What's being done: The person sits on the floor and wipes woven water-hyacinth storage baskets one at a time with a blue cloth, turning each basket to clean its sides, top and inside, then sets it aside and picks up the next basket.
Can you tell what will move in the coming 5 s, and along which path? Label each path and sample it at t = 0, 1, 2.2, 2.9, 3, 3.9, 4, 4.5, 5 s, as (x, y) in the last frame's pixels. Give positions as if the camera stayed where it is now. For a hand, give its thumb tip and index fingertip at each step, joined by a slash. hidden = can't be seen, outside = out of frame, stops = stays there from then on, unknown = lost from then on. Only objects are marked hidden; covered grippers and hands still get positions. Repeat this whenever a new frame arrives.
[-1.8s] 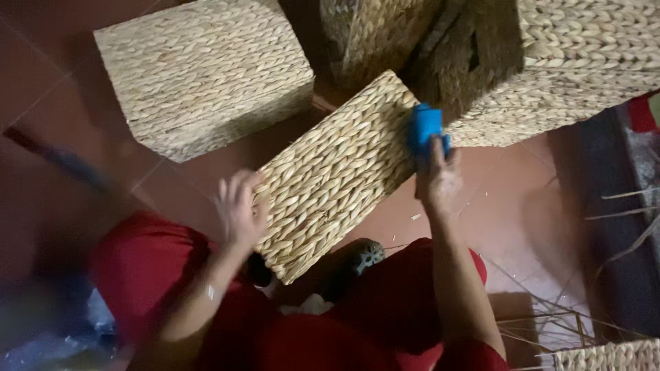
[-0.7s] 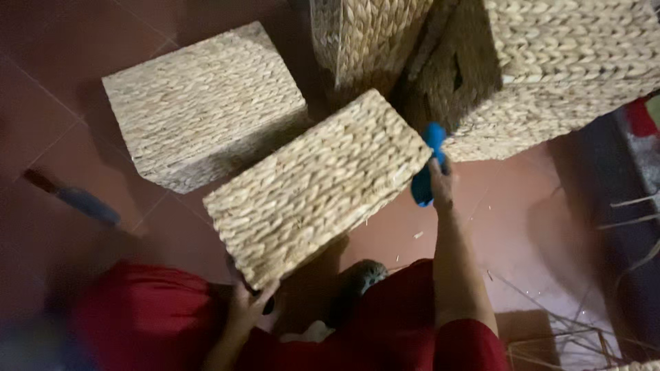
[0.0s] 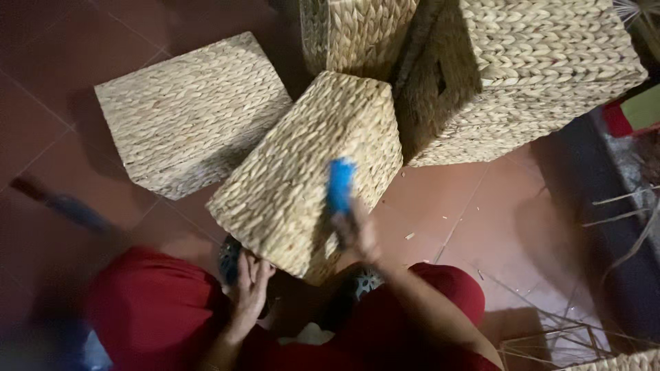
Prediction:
blue cloth: (340, 188) (396, 120) (284, 251) (291, 252) (283, 260) (310, 203) (359, 170) (293, 172) (394, 205)
woven water-hyacinth basket: (309, 180) (303, 174) (345, 214) stops
left hand: (265, 262)/(254, 242) (281, 232)/(273, 223) (253, 223)/(253, 221) (256, 243)/(274, 242) (253, 242)/(274, 241) (259, 246)/(276, 242) (258, 243)/(275, 239) (255, 249)/(267, 250) (252, 247)/(278, 241)
right hand: (334, 220)/(341, 198) (398, 117)/(402, 109) (314, 270)/(300, 250) (310, 292)/(306, 269) (301, 286)/(290, 264) (331, 223)/(317, 201) (374, 191)/(367, 168) (301, 195)/(298, 177) (391, 239)/(400, 214)

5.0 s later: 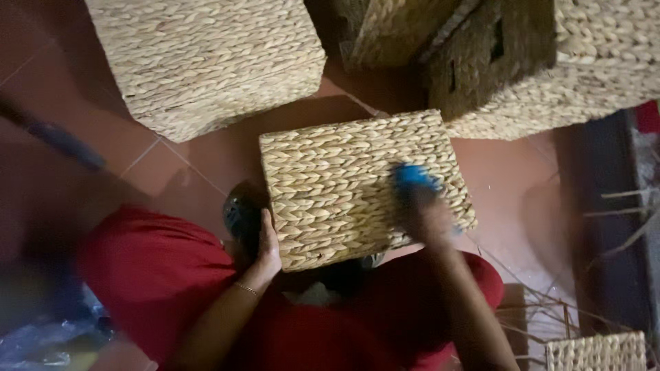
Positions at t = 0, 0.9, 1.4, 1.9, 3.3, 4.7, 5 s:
blue cloth: (412, 182) (460, 190) (406, 203) (444, 221) (576, 260) outside (658, 167)
woven water-hyacinth basket: (364, 190) (350, 187) (348, 189) (363, 201) (490, 143) (562, 132) (562, 132)
left hand: (263, 209)/(289, 205) (261, 202)/(282, 199) (271, 200)/(286, 203) (288, 212)/(299, 214) (474, 94)/(448, 81) (514, 174)/(497, 146) (346, 114)/(338, 104)
right hand: (403, 216)/(417, 192) (457, 211)/(469, 195) (401, 231)/(411, 209) (435, 242)/(453, 223) (587, 268)/(593, 258) outside (647, 180)/outside

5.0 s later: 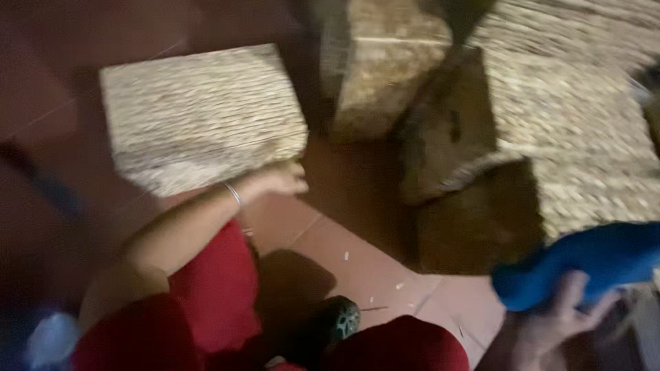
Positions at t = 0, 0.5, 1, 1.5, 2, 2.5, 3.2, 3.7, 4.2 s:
blue cloth: (577, 263) (395, 185) (373, 180) (333, 163) (340, 136) (187, 244) (257, 181) (329, 138) (172, 287)
woven water-hyacinth basket: (203, 116) (208, 110) (209, 135) (229, 168) (249, 163) (261, 197) (267, 206) (269, 207) (269, 193)
left hand: (305, 187)/(300, 177) (223, 162)/(208, 127) (205, 197)/(170, 163) (128, 190)/(119, 187) (148, 181)/(162, 181) (208, 284)/(166, 261) (222, 305)/(200, 276) (221, 297)/(176, 278) (228, 298)/(173, 272)
right hand: (567, 275)/(594, 262) (394, 187)/(403, 178) (371, 180)/(378, 174) (319, 168)/(344, 147) (331, 162)/(347, 131) (225, 264)/(218, 258) (272, 213)/(266, 187) (332, 167)/(335, 148) (222, 287)/(189, 293)

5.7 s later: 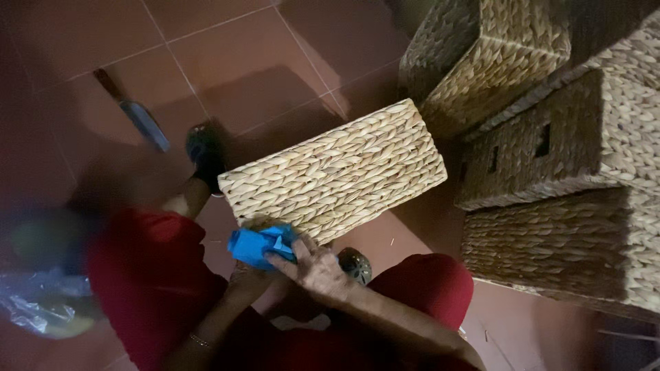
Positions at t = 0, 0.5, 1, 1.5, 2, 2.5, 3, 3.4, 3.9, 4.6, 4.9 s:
blue cloth: (263, 246) (430, 143) (301, 195) (341, 163) (388, 151) (405, 152) (485, 143) (530, 189) (528, 211) (402, 166) (493, 132)
woven water-hyacinth basket: (332, 177) (326, 182) (333, 181) (343, 169) (359, 167) (342, 174) (357, 178) (423, 162) (419, 194) (404, 191) (389, 191)
left hand: (289, 261)/(252, 230) (287, 264)/(253, 231) (287, 262)/(250, 229) (300, 246)/(263, 212) (299, 202)/(274, 181) (269, 212)/(283, 210) (291, 240)/(272, 215) (328, 148)/(330, 129) (360, 139)/(350, 142) (329, 173)/(330, 184) (332, 175)/(335, 182)
right hand: (292, 258)/(276, 249) (423, 173)/(430, 154) (332, 216)/(320, 200) (348, 181)/(356, 167) (362, 198)/(397, 152) (388, 196)/(414, 152) (468, 182)/(494, 151) (510, 201)/(533, 182) (507, 224)/(531, 204) (422, 197)/(437, 176) (473, 159)/(488, 144)

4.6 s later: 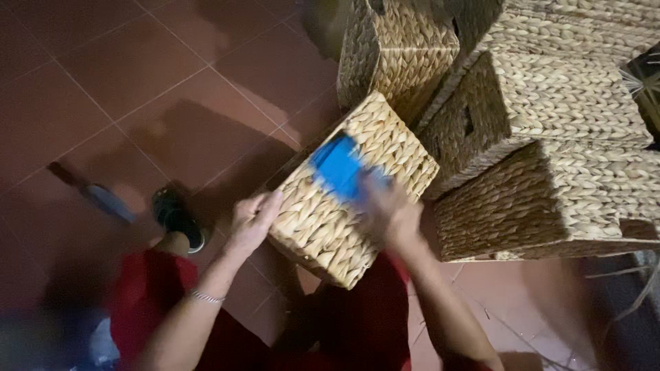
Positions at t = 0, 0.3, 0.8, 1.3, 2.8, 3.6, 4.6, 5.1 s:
blue cloth: (343, 170) (410, 120) (389, 149) (327, 246) (329, 244) (321, 231) (432, 138) (321, 170)
woven water-hyacinth basket: (351, 191) (338, 194) (347, 191) (344, 185) (346, 184) (345, 180) (338, 187) (343, 182)
left hand: (278, 193)/(285, 203) (281, 194)/(288, 200) (282, 193)/(291, 196) (270, 188)/(272, 214) (273, 188)/(272, 212) (273, 189)/(272, 214) (278, 186)/(285, 196) (274, 183)/(275, 212)
right hand: (370, 192)/(375, 170) (403, 148)/(410, 131) (407, 174)/(401, 157) (350, 281)/(339, 254) (371, 271)/(351, 244) (360, 250)/(340, 229) (425, 163)/(435, 145) (355, 194)/(343, 177)

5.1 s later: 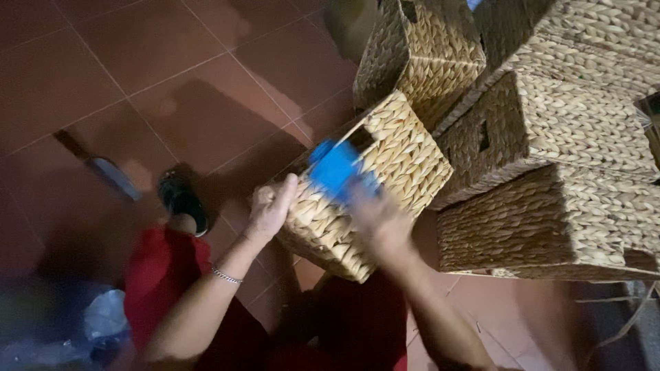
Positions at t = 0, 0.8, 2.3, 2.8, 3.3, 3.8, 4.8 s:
blue cloth: (339, 172) (354, 228) (403, 197) (293, 254) (389, 158) (286, 223) (269, 245)
woven water-hyacinth basket: (359, 185) (355, 176) (337, 212) (338, 199) (307, 211) (313, 203) (317, 192)
left hand: (290, 180)/(287, 209) (285, 178)/(290, 178) (324, 212)/(308, 217) (275, 209)/(263, 226) (244, 215)/(232, 234) (240, 207)/(228, 227) (239, 198)/(230, 213)
right hand: (370, 200)/(361, 181) (353, 269)/(363, 234) (394, 207)/(409, 189) (322, 269)/(311, 251) (380, 181)/(391, 166) (316, 216)/(310, 210) (286, 263)/(273, 245)

